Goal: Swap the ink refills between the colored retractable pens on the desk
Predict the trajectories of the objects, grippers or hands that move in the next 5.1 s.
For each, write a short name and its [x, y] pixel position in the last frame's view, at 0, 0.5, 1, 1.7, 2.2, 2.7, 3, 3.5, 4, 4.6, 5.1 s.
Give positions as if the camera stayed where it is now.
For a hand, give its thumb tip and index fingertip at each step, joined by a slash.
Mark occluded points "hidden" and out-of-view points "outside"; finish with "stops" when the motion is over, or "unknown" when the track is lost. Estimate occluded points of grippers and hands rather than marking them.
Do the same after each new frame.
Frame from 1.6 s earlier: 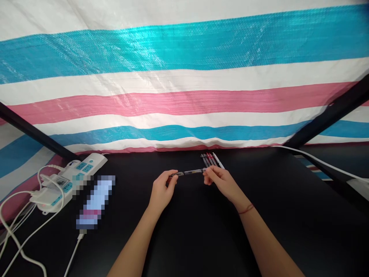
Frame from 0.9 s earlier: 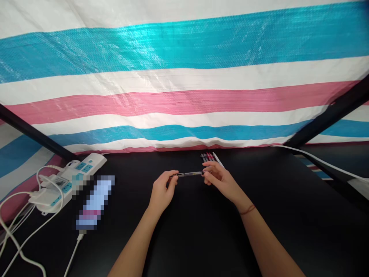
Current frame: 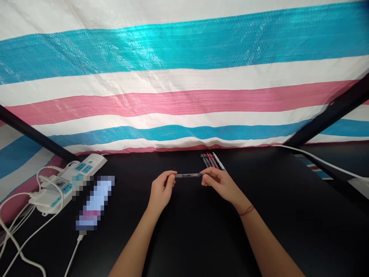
black pen with clear barrel: [189, 175] [192, 178] [196, 176] [200, 185] [201, 187] [201, 188] [201, 188] [201, 189] [202, 188] [193, 176] [227, 163]
left hand: [173, 175]/[177, 174] [179, 182]/[185, 178] [186, 185]/[189, 184] [200, 194]/[203, 194] [203, 194]/[203, 196] [204, 194]/[203, 200] [204, 195]/[203, 199] [204, 195]/[203, 199] [204, 196]/[204, 201] [199, 188]/[200, 189] [198, 191]/[199, 187]
right hand: [202, 175]/[200, 178] [206, 169]/[214, 184] [206, 166]/[204, 166] [201, 173]/[201, 163] [200, 174]/[201, 165] [199, 175]/[199, 165] [199, 174]/[199, 166] [198, 175]/[198, 167] [198, 175]/[198, 166] [192, 182]/[189, 178] [226, 165]/[226, 163]

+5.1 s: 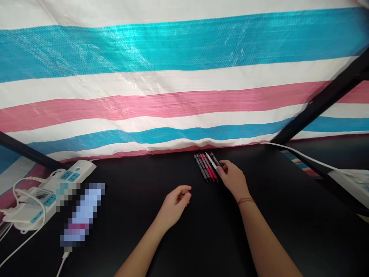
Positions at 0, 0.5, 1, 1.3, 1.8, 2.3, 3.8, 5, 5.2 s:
black pen with clear barrel: [219, 164] [219, 165] [221, 166] [221, 166] [221, 166] [221, 166] [187, 174] hidden hidden
white retractable pen: [213, 164] [213, 164] [213, 164] [213, 164] [213, 164] [213, 164] [190, 169] [185, 187] [191, 189]
red retractable pen: [208, 168] [208, 168] [208, 168] [208, 168] [208, 168] [208, 168] [196, 174] [185, 200] [184, 206]
red retractable pen: [211, 168] [211, 168] [211, 168] [211, 168] [211, 168] [211, 168] [198, 174] [191, 189] [188, 192]
gray retractable pen: [201, 168] [201, 168] [201, 168] [201, 168] [201, 168] [201, 168] [183, 171] hidden hidden
gray retractable pen: [205, 168] [205, 168] [205, 168] [205, 168] [205, 168] [205, 168] [186, 170] hidden hidden
left hand: [191, 194]/[192, 190] [185, 190]/[189, 190] [178, 183]/[182, 187] [178, 183]/[181, 188] [178, 183]/[182, 187] [179, 184]/[184, 183] [187, 190]/[182, 171] [193, 203]/[186, 175] [186, 195]/[184, 179]
right hand: [218, 166]/[218, 163] [212, 166]/[208, 166] [183, 186]/[181, 187] [180, 186]/[183, 190] [181, 185]/[184, 191] [194, 169]/[195, 167] [181, 178]/[181, 183] [185, 174]/[186, 178] [183, 178]/[184, 176]

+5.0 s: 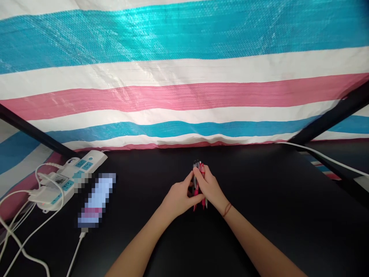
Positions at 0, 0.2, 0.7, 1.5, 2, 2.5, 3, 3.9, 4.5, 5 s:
white retractable pen: [196, 181] [201, 184] [203, 188] [203, 192] [205, 188] [208, 176] [196, 169] [198, 171] [195, 173] [189, 170]
red retractable pen: [195, 194] [194, 199] hidden hidden [181, 169] [184, 182] stops
red retractable pen: [203, 183] [200, 186] [195, 187] [197, 192] [198, 190] [194, 183] stops
gray retractable pen: hidden hidden [191, 192] [187, 178] [185, 170] [187, 183] stops
left hand: [203, 197]/[197, 169] [196, 190]/[194, 174] [184, 182]/[186, 172] [202, 195]/[194, 175] [209, 210]/[202, 179] [204, 202]/[201, 180] [184, 174]/[187, 170] [184, 175]/[183, 174] [181, 175]/[186, 164] [173, 166]/[175, 166]
right hand: [195, 168]/[196, 173] [193, 173]/[194, 170] [197, 178]/[195, 172] [196, 178]/[193, 173] [204, 178]/[200, 178] [208, 168]/[207, 170] [212, 159]/[210, 169] [210, 162]/[215, 176] [205, 166]/[213, 179] [201, 166]/[204, 177]

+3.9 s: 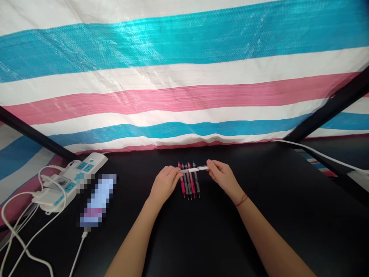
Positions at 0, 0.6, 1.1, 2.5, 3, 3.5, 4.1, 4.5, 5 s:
white retractable pen: [195, 169] [192, 172] [187, 168] [193, 165] [196, 162] [215, 164] [199, 160] [199, 160] [194, 161]
left hand: [182, 174]/[182, 173] [179, 173]/[183, 163] [171, 165]/[173, 165] [176, 166]/[175, 166] [171, 163]/[171, 165] [171, 163]/[171, 165] [171, 164]/[170, 164] [172, 164]/[170, 164] [175, 166]/[174, 165]
right hand: [207, 160]/[212, 174] [202, 164]/[210, 177] [198, 165]/[201, 175] [203, 164]/[203, 162] [210, 161]/[211, 159] [216, 162]/[215, 159] [214, 157]/[215, 156] [214, 158]/[216, 155] [208, 160]/[210, 158]

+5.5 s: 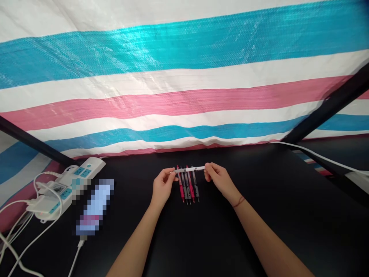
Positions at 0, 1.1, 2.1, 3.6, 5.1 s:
white retractable pen: [191, 169] [191, 170] [190, 167] [201, 175] [202, 186]
left hand: [175, 172]/[175, 170] [175, 172]/[174, 170] [176, 172]/[174, 171] [191, 184]/[192, 184] [207, 192]/[206, 194]
right hand: [205, 163]/[207, 174] [204, 167]/[203, 170] [203, 168]/[202, 169] [212, 161]/[211, 159] [200, 172]/[199, 164]

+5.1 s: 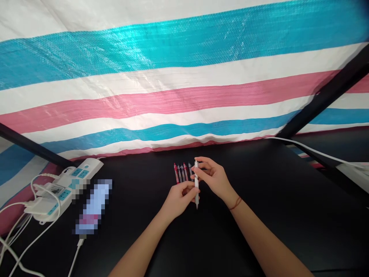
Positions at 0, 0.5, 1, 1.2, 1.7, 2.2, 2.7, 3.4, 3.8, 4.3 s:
black pen with clear barrel: [183, 173] [183, 173] [183, 173] [183, 173] [183, 173] [183, 173] [183, 173] [183, 173] [178, 167] [180, 183]
white retractable pen: [197, 182] [195, 182] [195, 182] [196, 184] [186, 174] [202, 161] stops
red retractable pen: [176, 174] [176, 174] [176, 174] [176, 174] [176, 174] [176, 174] [176, 174] [176, 174] [171, 168] [171, 167]
red retractable pen: [186, 172] [186, 172] [186, 172] [186, 172] [186, 172] [186, 172] [186, 172] [186, 172] [181, 168] [183, 180]
gray retractable pen: [180, 174] [180, 174] [180, 174] [180, 174] [180, 174] [180, 174] [180, 174] [180, 174] [175, 168] [177, 185]
gray retractable pen: [190, 169] [190, 169] [190, 169] [190, 169] [190, 169] [190, 169] [190, 169] [190, 180] [195, 177] [189, 169]
left hand: [201, 189]/[201, 191] [201, 189]/[200, 190] [201, 190]/[200, 190] [201, 189]/[200, 190] [193, 181]/[191, 180] [191, 186]/[194, 180] [196, 195]/[196, 181] [196, 196]/[193, 181] [190, 190]/[190, 186] [178, 176]/[183, 171]
right hand: [194, 169]/[194, 161] [195, 169]/[195, 161] [195, 169]/[196, 161] [195, 168]/[196, 162] [192, 171]/[190, 162] [203, 166]/[206, 173] [209, 165]/[211, 170] [193, 177]/[187, 177] [194, 177]/[193, 179] [193, 167]/[200, 174]

